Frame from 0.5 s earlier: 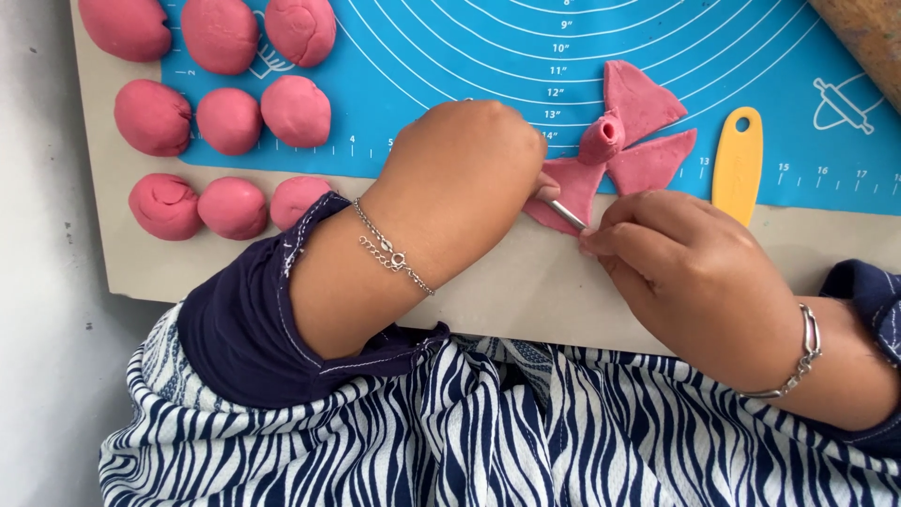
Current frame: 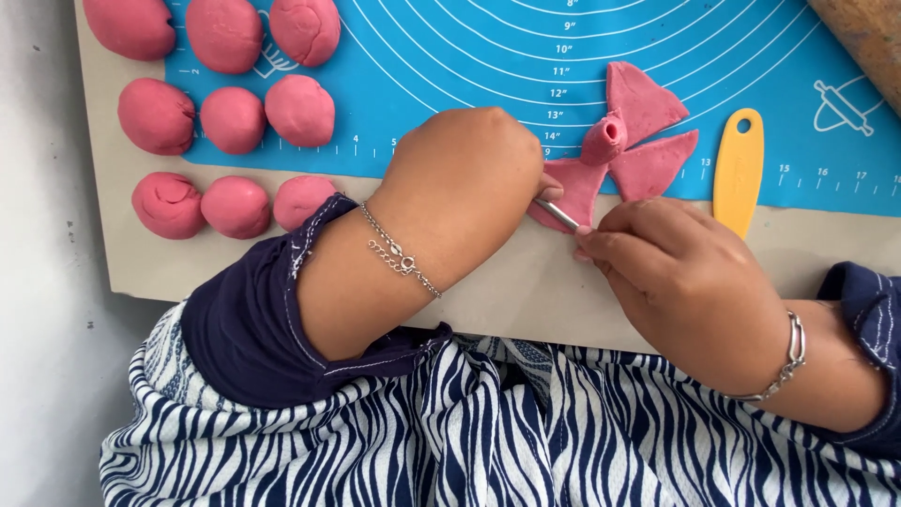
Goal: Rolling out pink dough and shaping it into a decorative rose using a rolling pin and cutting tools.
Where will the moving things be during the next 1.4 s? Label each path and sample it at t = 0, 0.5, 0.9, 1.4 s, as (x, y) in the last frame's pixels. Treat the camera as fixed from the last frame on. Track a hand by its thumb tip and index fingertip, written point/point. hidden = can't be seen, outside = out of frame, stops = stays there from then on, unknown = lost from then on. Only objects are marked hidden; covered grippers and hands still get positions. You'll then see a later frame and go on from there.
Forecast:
thin metal rod: (562, 217) (546, 233) (732, 48) (836, 32)
left hand: (559, 184)/(501, 193) (514, 213)/(483, 213) (678, 161)/(627, 132) (610, 143)/(613, 130)
right hand: (597, 245)/(589, 247) (573, 260)/(564, 244) (769, 120)/(755, 99) (773, 66)/(833, 24)

